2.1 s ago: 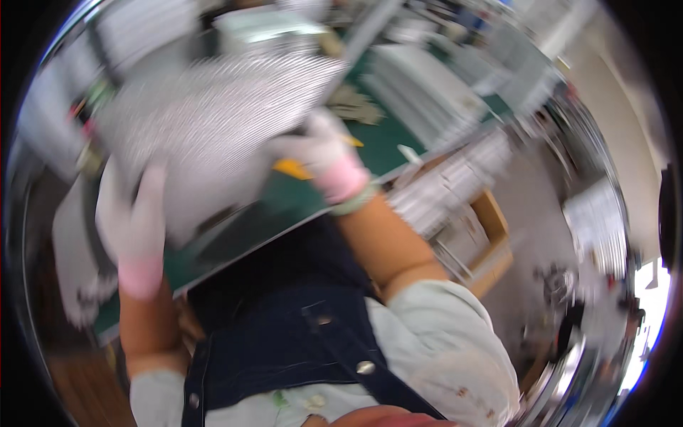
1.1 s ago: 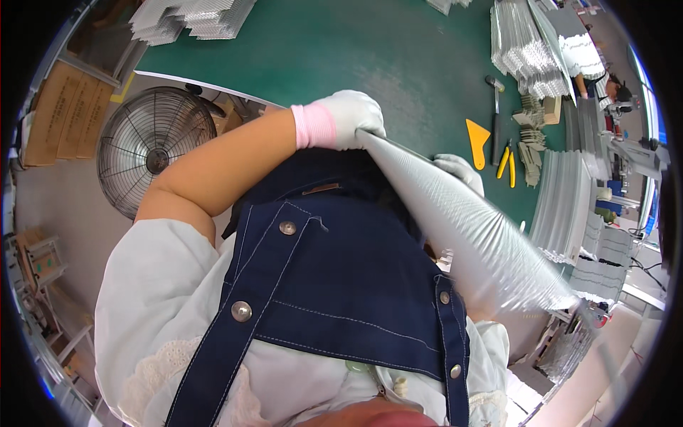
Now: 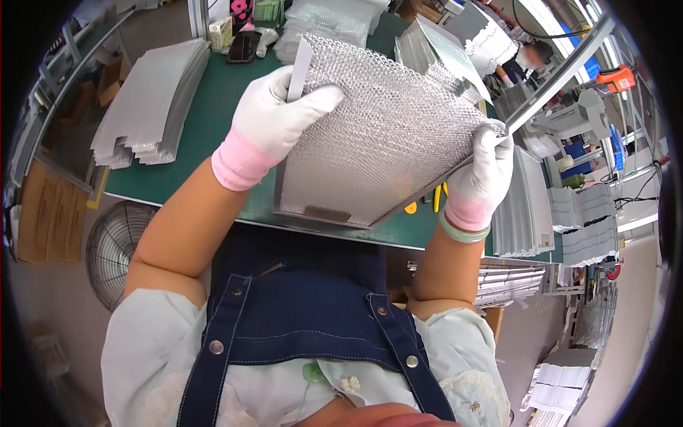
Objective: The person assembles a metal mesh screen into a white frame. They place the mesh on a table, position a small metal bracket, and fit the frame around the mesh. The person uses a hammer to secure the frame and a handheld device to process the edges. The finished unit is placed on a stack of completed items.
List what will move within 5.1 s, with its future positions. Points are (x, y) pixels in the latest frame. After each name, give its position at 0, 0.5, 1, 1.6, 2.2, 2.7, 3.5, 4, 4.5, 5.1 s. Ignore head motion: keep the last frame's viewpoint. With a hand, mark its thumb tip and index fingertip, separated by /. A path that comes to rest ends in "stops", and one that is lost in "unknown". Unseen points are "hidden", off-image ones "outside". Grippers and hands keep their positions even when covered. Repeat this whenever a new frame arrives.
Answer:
white-framed metal mesh filter: (368, 144) (370, 147) (362, 145) (371, 148) (367, 202) (367, 198) (366, 201) (349, 207) (348, 212) (374, 85)
small hammer with black handle: (405, 126) (405, 126) (405, 126) (405, 126) (405, 126) (405, 126) (405, 126) (405, 126) (405, 126) (410, 141)
left hand: (336, 94)/(334, 84) (322, 102)/(323, 89) (274, 101)/(282, 73) (299, 109)/(303, 86) (355, 134)/(348, 141) (377, 123)/(369, 100) (380, 136)/(382, 111) (366, 151)/(369, 117) (364, 147)/(350, 100) (444, 201)/(448, 130)
right hand: (482, 134)/(481, 120) (469, 139)/(500, 95) (448, 124)/(448, 83) (441, 121)/(432, 86) (434, 163)/(432, 145) (437, 164)/(438, 148) (443, 174)/(444, 158) (403, 152)/(407, 134) (399, 153)/(403, 131) (420, 189)/(430, 177)

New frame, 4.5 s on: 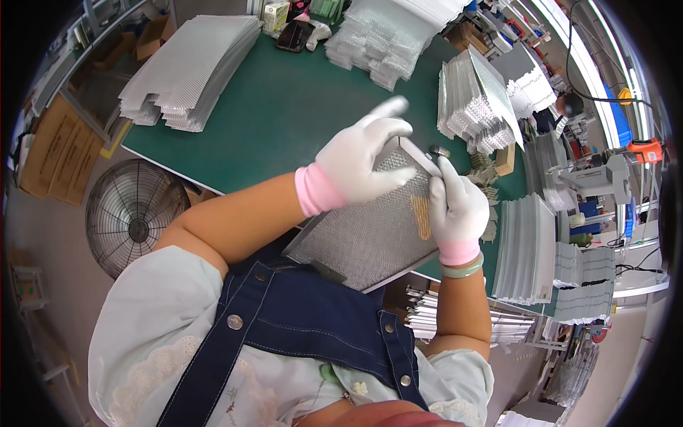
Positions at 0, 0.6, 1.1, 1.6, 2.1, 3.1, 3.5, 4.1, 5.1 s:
white-framed metal mesh filter: (371, 226) (426, 106) (427, 131) (421, 135) (423, 133) (424, 135) (414, 126) (419, 128) (425, 143)
small hammer with black handle: (440, 157) (439, 169) (439, 174) (496, 218) (495, 228) (564, 247) (477, 215) (459, 233) (459, 233)
orange power driver with gray feeder: (613, 177) (613, 177) (613, 177) (613, 177) (613, 177) (613, 177) (601, 180) (592, 182) (600, 229)
left hand: (404, 165)/(402, 115) (468, 238)/(488, 170) (437, 215)/(448, 191) (446, 222)/(447, 194) (450, 218)/(449, 194) (445, 220)/(449, 194) (430, 219)/(433, 190) (430, 216)/(435, 193) (458, 216)/(454, 193)
right hand: (433, 179)/(443, 159) (443, 219)/(455, 209) (435, 183)/(446, 187) (495, 235)/(497, 227) (504, 244)/(513, 227) (522, 255)/(540, 229) (483, 232)/(487, 209) (591, 177)/(594, 173) (584, 182)/(590, 175)

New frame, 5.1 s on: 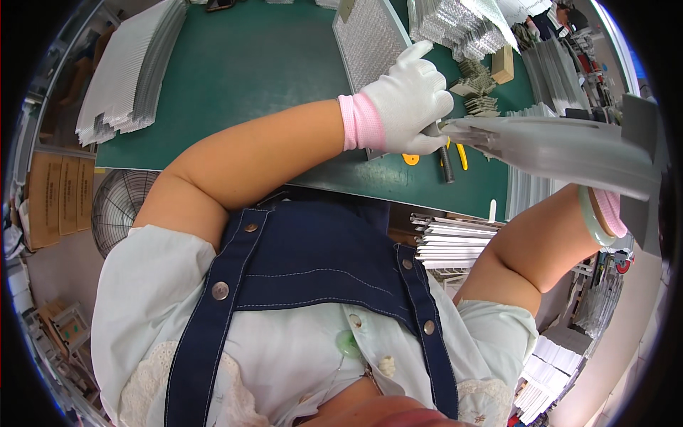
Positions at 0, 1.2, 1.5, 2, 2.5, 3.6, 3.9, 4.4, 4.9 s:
white-framed metal mesh filter: (376, 59) (379, 62) (385, 53) (289, 123) (408, 119) (409, 256) (428, 248) (428, 258) (436, 243)
orange power driver with gray feeder: (624, 160) (592, 72) (610, 109) (579, 239) (562, 193) (520, 140) (515, 135) (504, 134) (515, 140)
left hand: (437, 140)/(427, 111) (441, 138)/(437, 113) (437, 147)/(425, 121) (261, 66)/(240, 59) (376, 28)/outside (357, 252)/(358, 238) (378, 238)/(381, 229) (379, 249)/(384, 244) (390, 231)/(393, 218)
right hand: (600, 96)/(608, 88) (570, 31)/(573, 13) (596, 79)/(610, 64) (614, 230)/(612, 205) (598, 180)/(594, 182) (544, 111)/(557, 116) (543, 106)/(554, 111) (555, 114)/(562, 110) (563, 117)/(560, 115)

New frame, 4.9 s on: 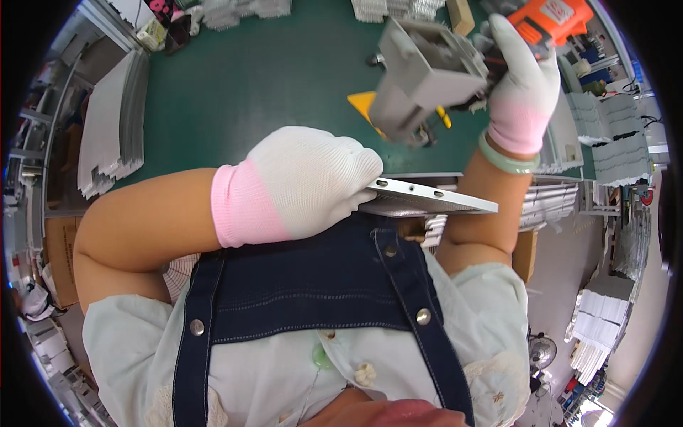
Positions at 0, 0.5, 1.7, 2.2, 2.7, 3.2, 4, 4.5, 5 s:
white-framed metal mesh filter: (411, 199) (395, 177) (389, 189) (388, 184) (367, 157) (266, 99) (269, 105) (160, 77) (179, 66)
small hammer with black handle: (380, 64) (380, 64) (380, 64) (380, 64) (380, 64) (380, 64) (357, 60) outside outside
orange power driver with gray feeder: (470, 66) (590, 21) (585, 50) (591, 35) hidden outside hidden hidden hidden
left hand: (356, 197)/(354, 182) (373, 146)/(362, 132) (389, 156)/(369, 137) (383, 151)/(367, 134) (290, 134)/(304, 110) (246, 180)/(251, 157) (277, 193)/(280, 170) (189, 146)/(199, 116) (211, 146)/(223, 137)

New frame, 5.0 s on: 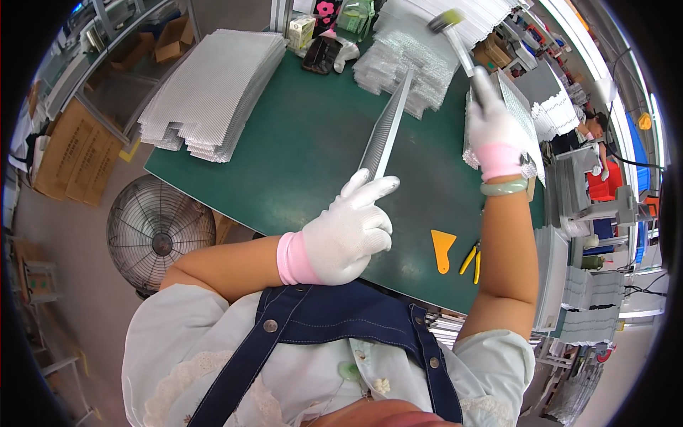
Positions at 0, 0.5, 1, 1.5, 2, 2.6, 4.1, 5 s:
white-framed metal mesh filter: (379, 149) (399, 156) (495, 258) (555, 281) stops
small hammer with black handle: (467, 66) (443, 174) (446, 190) stops
notched silver mesh sheet: hidden hidden hidden hidden hidden (245, 91) (209, 29) (359, 197)
thin see-through mesh sheet: hidden hidden hidden hidden hidden hidden (411, 62) (423, 50)
left hand: (359, 240)/(384, 249) (390, 249)/(408, 252) (416, 267)/(435, 223) (340, 246)/(350, 217) (343, 247)/(352, 226) (346, 246)/(354, 228) (144, 65)/(153, 57) (403, 35)/(382, 33)
right hand: (475, 105)/(476, 71) (440, 195)/(449, 171) (524, 328)/(522, 319) (558, 322)/(555, 318) (538, 305)/(544, 306) (548, 309)/(554, 310) (414, 282)/(426, 264) (450, 63)/(467, 68)

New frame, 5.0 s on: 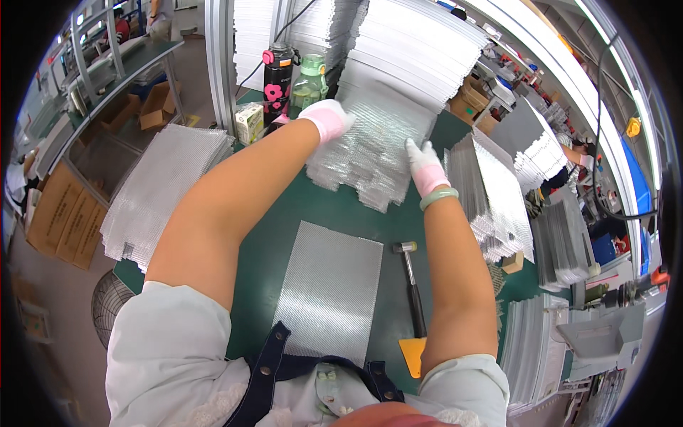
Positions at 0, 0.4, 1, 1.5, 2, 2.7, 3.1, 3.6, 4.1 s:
thin see-through mesh sheet: (374, 133) (402, 89) (405, 233) (322, 329) (322, 331) (318, 335) (323, 341) (315, 330) (315, 329)
left hand: (353, 114)/(332, 113) (350, 68)/(339, 68) (330, 196)/(339, 182) (298, 320)/(278, 297) (295, 322)/(274, 300) (288, 328)/(266, 307) (287, 329)/(265, 307) (286, 321)/(266, 300) (287, 318)/(264, 297)
right hand: (411, 138)/(433, 137) (452, 119)/(454, 113) (439, 279)/(454, 265) (354, 351)/(375, 339) (355, 354)/(377, 339) (354, 359)/(378, 343) (359, 358)/(381, 343) (351, 351)/(373, 337) (351, 350)/(373, 336)

